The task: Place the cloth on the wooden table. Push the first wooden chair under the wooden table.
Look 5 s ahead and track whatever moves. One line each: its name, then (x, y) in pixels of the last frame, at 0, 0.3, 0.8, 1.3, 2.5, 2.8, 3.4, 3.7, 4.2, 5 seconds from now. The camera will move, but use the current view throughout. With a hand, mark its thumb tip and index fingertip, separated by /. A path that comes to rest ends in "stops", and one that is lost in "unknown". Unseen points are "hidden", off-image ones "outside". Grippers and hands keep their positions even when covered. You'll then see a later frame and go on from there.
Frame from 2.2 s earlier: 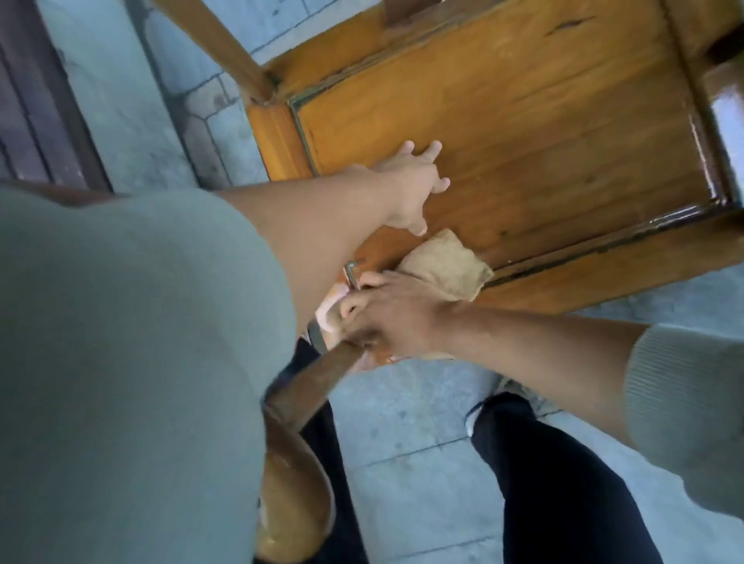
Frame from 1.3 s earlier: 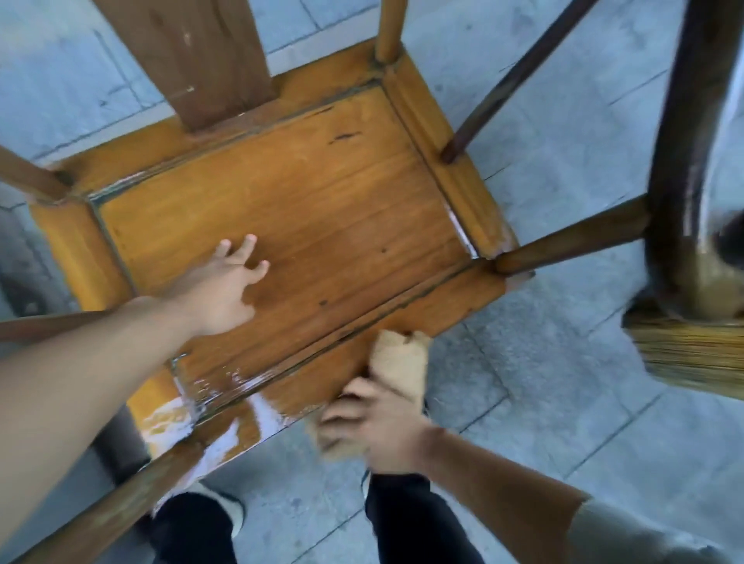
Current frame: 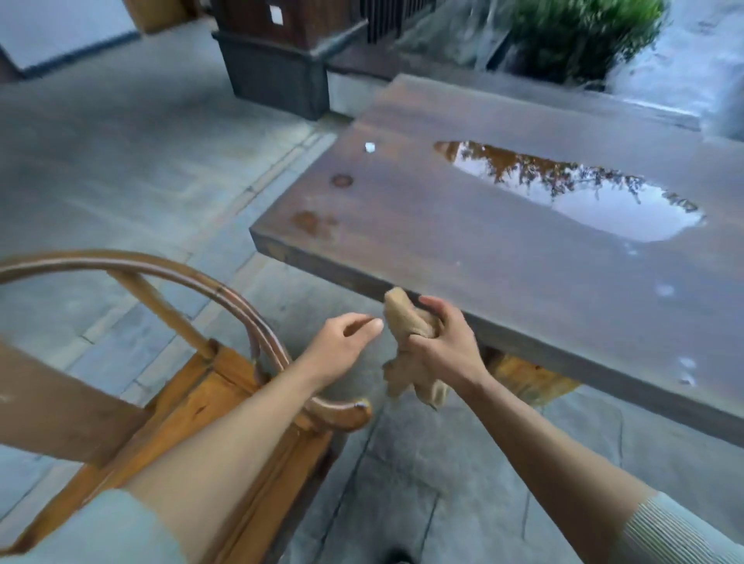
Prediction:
tan cloth: (410, 349) (353, 244) (314, 199) (325, 184) (303, 230) stops
wooden round-back armchair: (198, 436) (198, 436) (198, 436) (198, 436) (198, 436) (178, 450) (174, 449) (134, 457) (95, 498) (77, 485)
left hand: (381, 326)/(378, 327) (361, 230)/(354, 219) (329, 188)/(312, 191) (317, 148)/(307, 155) (74, 320)/(40, 336) (16, 410)/outside outside outside outside outside
right hand: (407, 343)/(417, 302) (353, 247)/(368, 205) (327, 173)/(338, 176) (317, 137)/(313, 138) (92, 255)/(98, 248) (0, 295)/(13, 282) outside outside outside outside

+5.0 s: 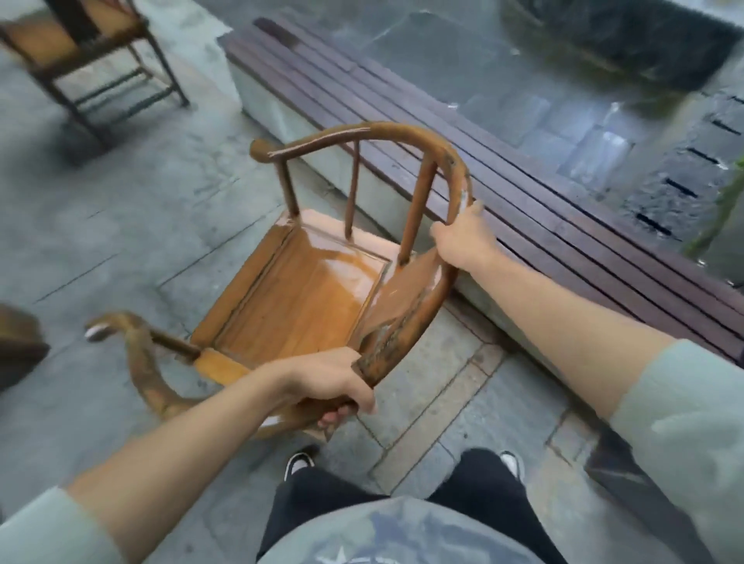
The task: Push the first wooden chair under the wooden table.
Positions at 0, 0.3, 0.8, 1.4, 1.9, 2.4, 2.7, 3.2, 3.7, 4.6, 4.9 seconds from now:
wooden round-back armchair: (308, 302) (307, 301) (305, 298) (296, 276) (274, 265) (267, 262) (264, 260) (265, 264) (243, 259) (175, 244) (170, 238)
left hand: (368, 415)/(344, 408) (375, 383)/(365, 360) (434, 308)/(402, 312) (408, 232)/(393, 231) (296, 152)/(256, 161) (278, 144)/(239, 158) (277, 146)/(230, 158) (296, 168)/(267, 169) (292, 139)/(263, 156) (180, 77)/(159, 79) (189, 63)/(175, 64)
right hand: (434, 226)/(468, 213) (438, 254)/(447, 256) (464, 253)/(446, 232) (427, 177)/(418, 159) (311, 114)/(295, 82) (306, 104)/(287, 76) (302, 80)/(300, 64) (318, 91)/(318, 84) (306, 76)/(299, 55) (153, 22)/(137, 12) (153, 13)/(141, 10)

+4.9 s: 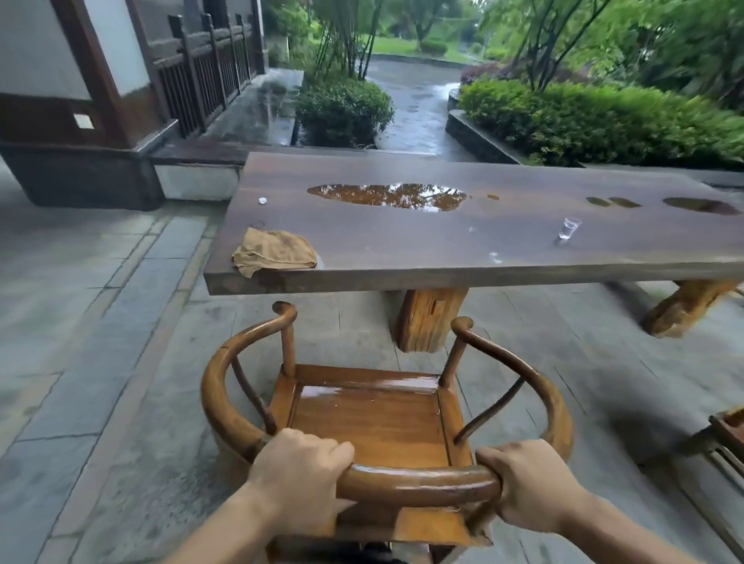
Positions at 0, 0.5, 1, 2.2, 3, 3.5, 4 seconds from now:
wooden round-back armchair: (372, 436) (393, 416) (400, 407) (402, 422) (401, 405) (403, 398) (494, 384)
left hand: (358, 514)/(330, 480) (427, 465)/(406, 440) (464, 430)/(439, 413) (461, 481)/(452, 474) (456, 464)/(440, 443) (548, 435)/(509, 384) outside
right hand: (500, 504)/(498, 484) (549, 451)/(550, 437) (557, 403)/(561, 396) (570, 459)/(585, 447) (553, 431)/(563, 422) (584, 438)/(561, 386) outside

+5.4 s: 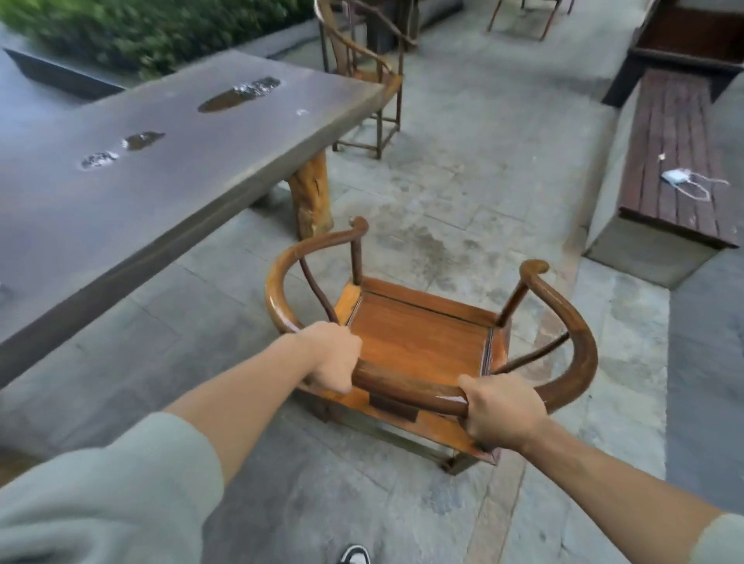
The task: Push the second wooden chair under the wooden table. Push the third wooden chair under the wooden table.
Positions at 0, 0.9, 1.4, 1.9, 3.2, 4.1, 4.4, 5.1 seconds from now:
wooden round-back armchair: (416, 349) (316, 293) (339, 293) (330, 295) (317, 253) hidden hidden hidden
left hand: (342, 385)/(329, 370) (331, 346)/(312, 353) (337, 343)/(318, 355) (332, 337)/(314, 346) (357, 259)/(312, 257) (482, 53)/(461, 49) (469, 16)/(452, 12) outside
right hand: (463, 405)/(471, 402) (399, 279)/(392, 272) (397, 282)/(396, 273) (389, 275)/(389, 267) (372, 252)/(339, 245) (500, 54)/(493, 41) (487, 23)/(483, 12) outside

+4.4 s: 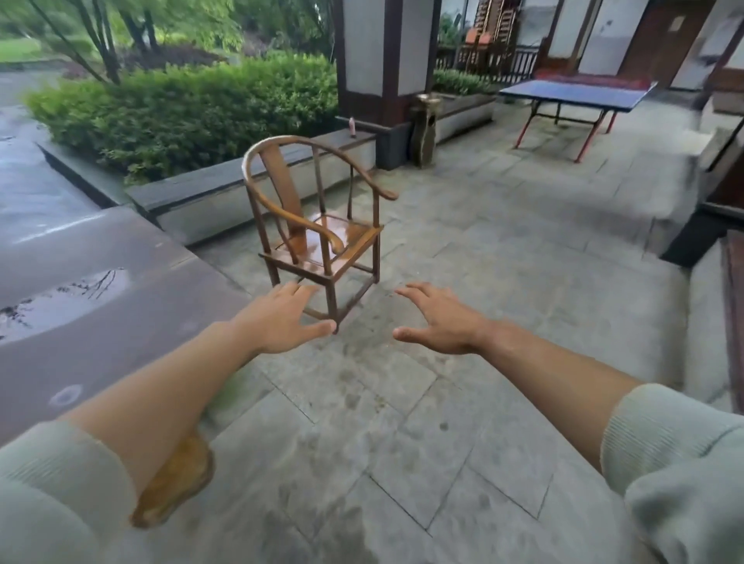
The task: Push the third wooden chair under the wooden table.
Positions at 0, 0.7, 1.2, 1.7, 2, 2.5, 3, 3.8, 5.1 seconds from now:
wooden round-back armchair: (323, 244) (323, 244) (323, 244) (323, 244) (323, 244) (319, 239) (325, 241) (330, 244) (279, 245)
left hand: (337, 322)/(318, 285) (302, 190)/(285, 177) (239, 166)/(231, 158) (239, 140)/(248, 132) (252, 137)/(269, 133) (272, 139)/(280, 142) (269, 143)/(278, 144) (278, 144)/(280, 143) (280, 139)/(285, 142)
right hand: (392, 328)/(396, 286) (334, 179)/(325, 167) (258, 155)/(257, 149) (254, 142)/(263, 139) (258, 137)/(271, 137) (268, 137)/(281, 139) (266, 132)/(275, 149) (253, 155)/(253, 156) (249, 140)/(247, 142)

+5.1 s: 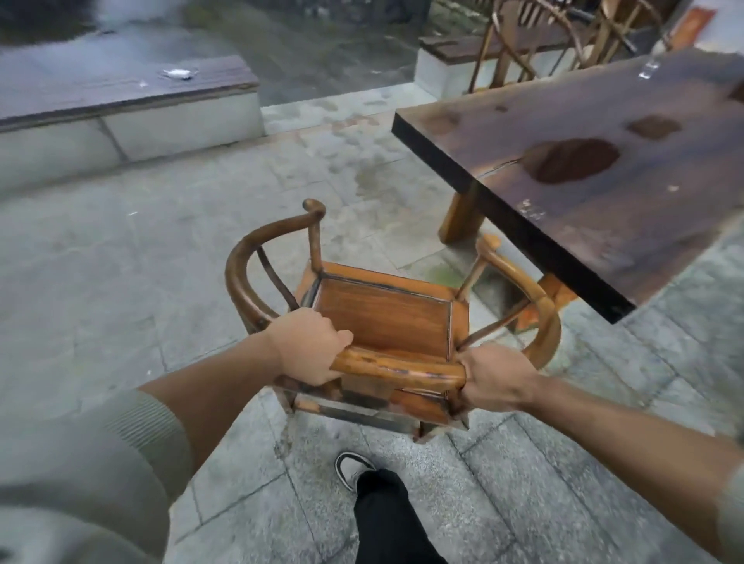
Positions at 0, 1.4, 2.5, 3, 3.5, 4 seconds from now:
wooden round-back armchair: (381, 331) (372, 283) (373, 280) (380, 272) (393, 263) (389, 264)
left hand: (347, 366)/(335, 342) (262, 210)/(269, 189) (262, 192)/(271, 175) (271, 184)/(280, 170) (293, 189)/(300, 174) (285, 189)/(312, 186)
right hand: (459, 383)/(463, 384) (301, 258)/(312, 262) (293, 229)/(307, 244) (303, 235)/(311, 238) (333, 235)/(346, 238) (313, 233)/(340, 233)

